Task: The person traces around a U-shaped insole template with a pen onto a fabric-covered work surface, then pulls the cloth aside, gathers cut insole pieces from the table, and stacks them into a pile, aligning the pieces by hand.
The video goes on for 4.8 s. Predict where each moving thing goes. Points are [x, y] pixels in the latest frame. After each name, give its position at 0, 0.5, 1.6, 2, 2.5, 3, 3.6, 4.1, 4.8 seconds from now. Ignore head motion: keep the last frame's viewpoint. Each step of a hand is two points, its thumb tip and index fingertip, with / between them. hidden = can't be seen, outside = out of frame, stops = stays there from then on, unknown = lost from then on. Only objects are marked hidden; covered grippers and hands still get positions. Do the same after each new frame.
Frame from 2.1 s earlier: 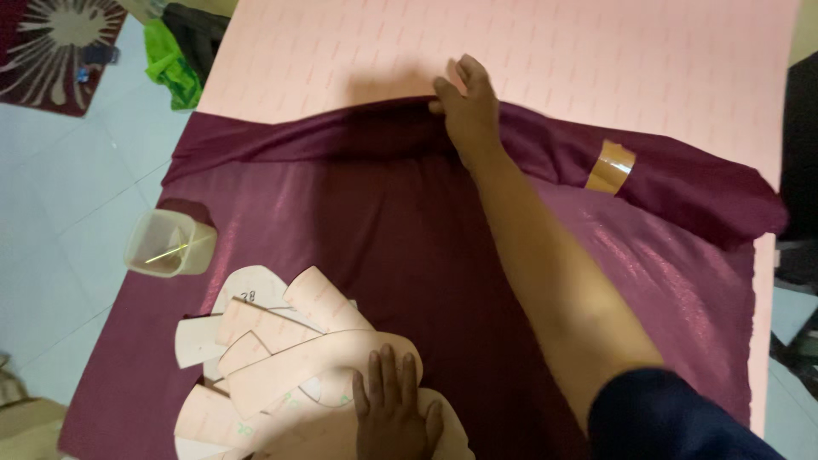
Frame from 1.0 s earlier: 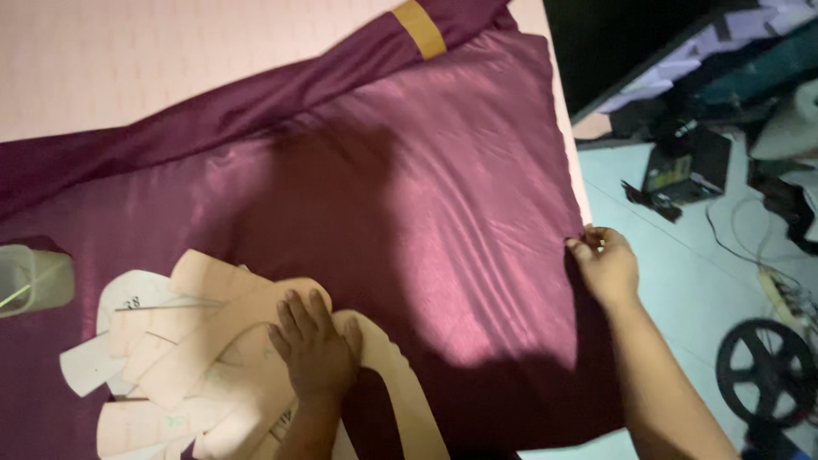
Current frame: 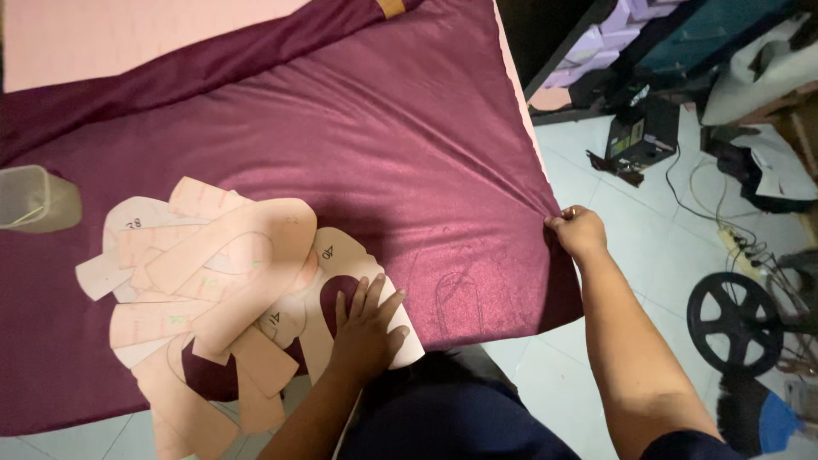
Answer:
maroon fabric sheet: [300, 153] [294, 172] [295, 187] [301, 212] [306, 215] [316, 224] [296, 217] [297, 211] [277, 201]
whitish U-shaped template marked black 40: [343, 258] [327, 255] [311, 272] stops
left hand: [405, 331]/[400, 291] [395, 331]/[392, 294] [493, 283]/[452, 263] [474, 266]/[444, 277] [499, 265]/[461, 282] [495, 263]/[466, 289] [474, 269]/[455, 309] [477, 263]/[453, 310] [532, 231]/[486, 265]
right hand: [542, 217]/[558, 217] [509, 141]/[517, 154] [469, 76]/[484, 81] [453, 13]/[450, 9] outside [237, 89]/[216, 80] outside [308, 33]/[310, 17] outside

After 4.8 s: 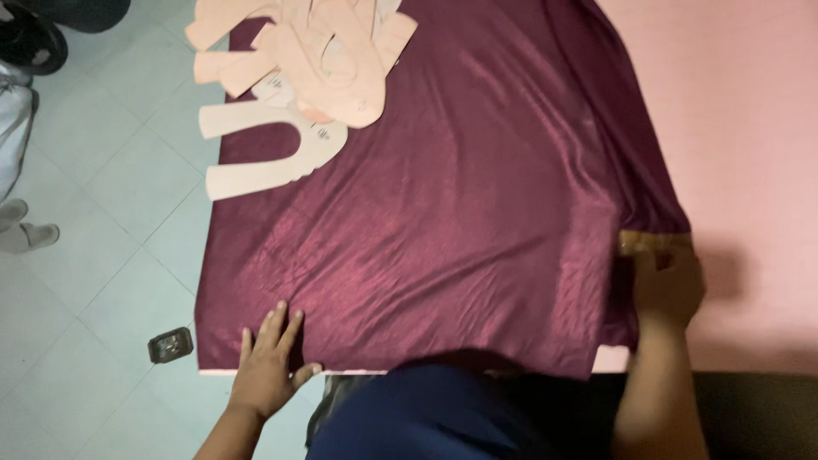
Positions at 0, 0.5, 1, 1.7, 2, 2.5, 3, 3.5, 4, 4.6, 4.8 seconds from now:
whitish U-shaped template marked black 40: [318, 137] [318, 137] [318, 137] [318, 137] [318, 137] [318, 137] [318, 137] [325, 158] [359, 280] [345, 249] [364, 293]
left hand: [320, 368]/[298, 309] [227, 327]/[193, 334] [214, 337]/[207, 336] [318, 316]/[307, 287] [297, 266]/[282, 234] [287, 260]/[277, 230] [248, 211]/[206, 193] [230, 205]/[235, 205] [274, 339]/[282, 329] [308, 352]/[298, 328] [263, 354]/[246, 321]
right hand: [642, 249]/[659, 258] [641, 318]/[662, 330] [610, 276]/[640, 261] [472, 299]/[479, 277] [467, 309]/[475, 280] [477, 307]/[484, 279] [473, 303]/[488, 274] [473, 303]/[488, 278] [485, 265]/[481, 269] [442, 327]/[448, 320] [471, 340]/[471, 326]

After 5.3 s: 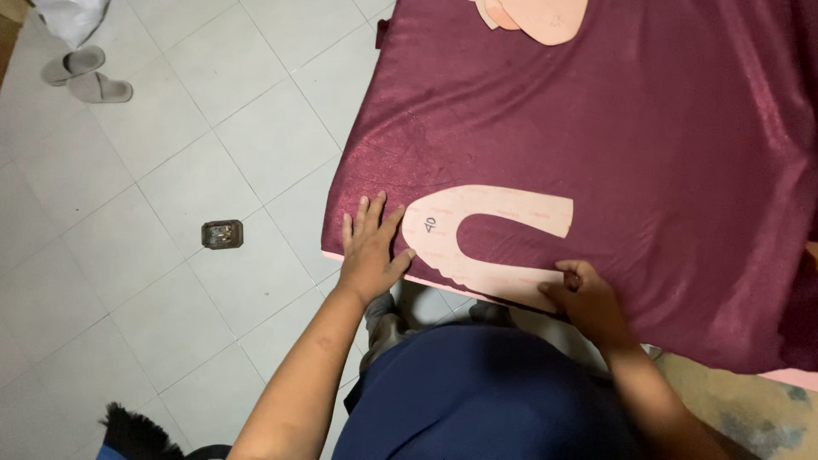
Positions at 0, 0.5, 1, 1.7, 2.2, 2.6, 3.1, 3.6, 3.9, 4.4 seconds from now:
pink U-shaped template with faint mark: [552, 19] [552, 19] [552, 19] [552, 19] [552, 19] [552, 19] outside [706, 36] outside outside
right hand: [546, 285]/[553, 269] [547, 282]/[553, 277] [541, 284]/[552, 279] [542, 285]/[551, 281] [541, 280]/[550, 277] [550, 163]/[563, 147] [504, 48]/outside [639, 53]/[681, 27] [541, 66]/[567, 10] [618, 8]/outside

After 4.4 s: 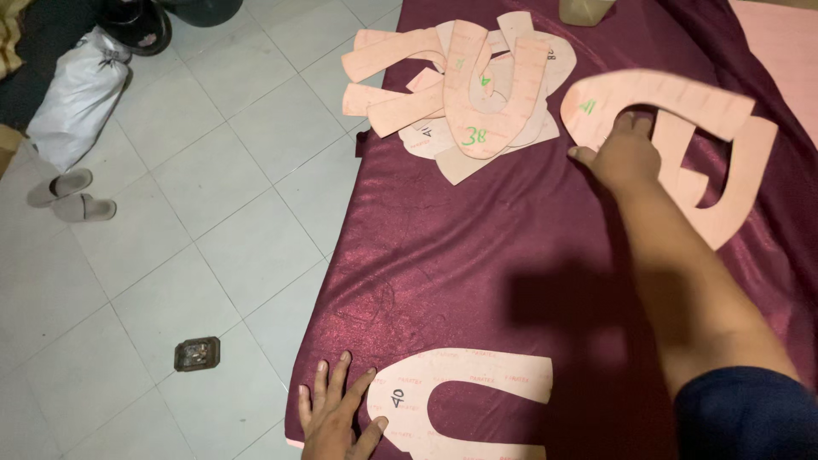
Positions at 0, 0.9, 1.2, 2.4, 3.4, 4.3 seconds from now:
pink U-shaped template marked green 38: [479, 133] [608, 157] [599, 161] stops
whitish U-shaped template marked black 39: hidden [516, 121] [513, 121] [641, 170] stops
plain pink U-shaped template: [432, 45] [432, 45] [432, 45] [461, 54] [720, 159] [720, 159]
pink U-shaped template marked green 40: [487, 82] [487, 82] [487, 82] [487, 82] [498, 120] [615, 381]
left hand: [385, 424]/[371, 368] [387, 426]/[372, 371] [384, 430]/[369, 374] [392, 422]/[375, 371] [387, 426]/[376, 373] [396, 413]/[406, 369]
right hand: [567, 151]/[627, 109] [557, 155]/[592, 133] [493, 139]/[529, 101] [395, 145]/[400, 91] [480, 148]/[526, 107] [641, 400]/[635, 374]

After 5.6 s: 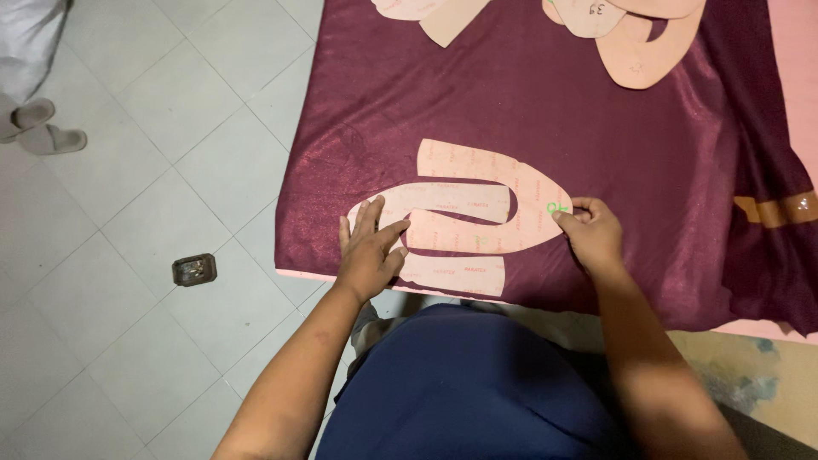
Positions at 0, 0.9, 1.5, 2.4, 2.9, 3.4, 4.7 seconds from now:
left hand: [405, 252]/[407, 224] [408, 256]/[407, 229] [407, 257]/[409, 230] [410, 254]/[407, 229] [406, 254]/[408, 228] [396, 251]/[409, 231] [349, 227]/[349, 213]
right hand: [557, 214]/[567, 203] [557, 221]/[568, 212] [556, 228]/[575, 217] [559, 229]/[569, 214] [559, 230]/[571, 215] [559, 230]/[572, 213] [523, 280]/[507, 282]

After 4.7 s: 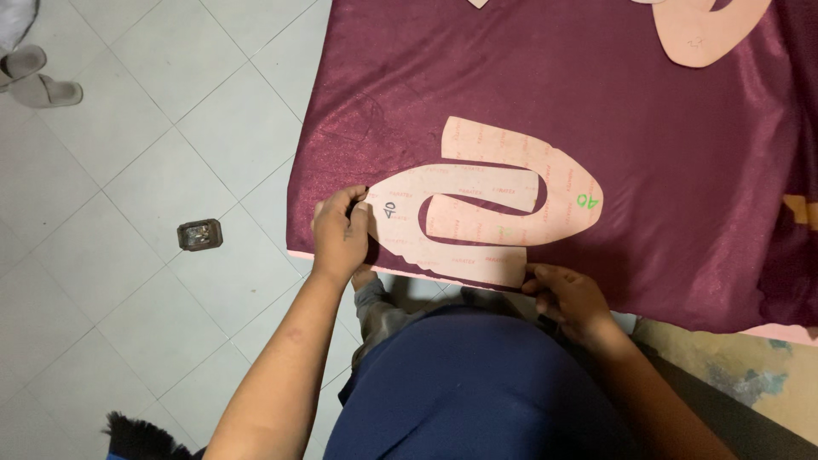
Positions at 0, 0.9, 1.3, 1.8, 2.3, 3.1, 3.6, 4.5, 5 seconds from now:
left hand: [364, 206]/[364, 190] [376, 216]/[363, 198] [365, 212]/[356, 203] [365, 212]/[356, 203] [396, 232]/[376, 189] [396, 241]/[391, 200] [426, 248]/[424, 213] [419, 245]/[429, 219] [418, 247]/[429, 219]
right hand: [544, 268]/[526, 269] [537, 271]/[524, 273] [538, 268]/[521, 269] [539, 264]/[520, 265] [554, 252]/[549, 247] [583, 229]/[588, 222] [602, 213]/[591, 217] [606, 206]/[595, 209] [600, 209]/[594, 208]

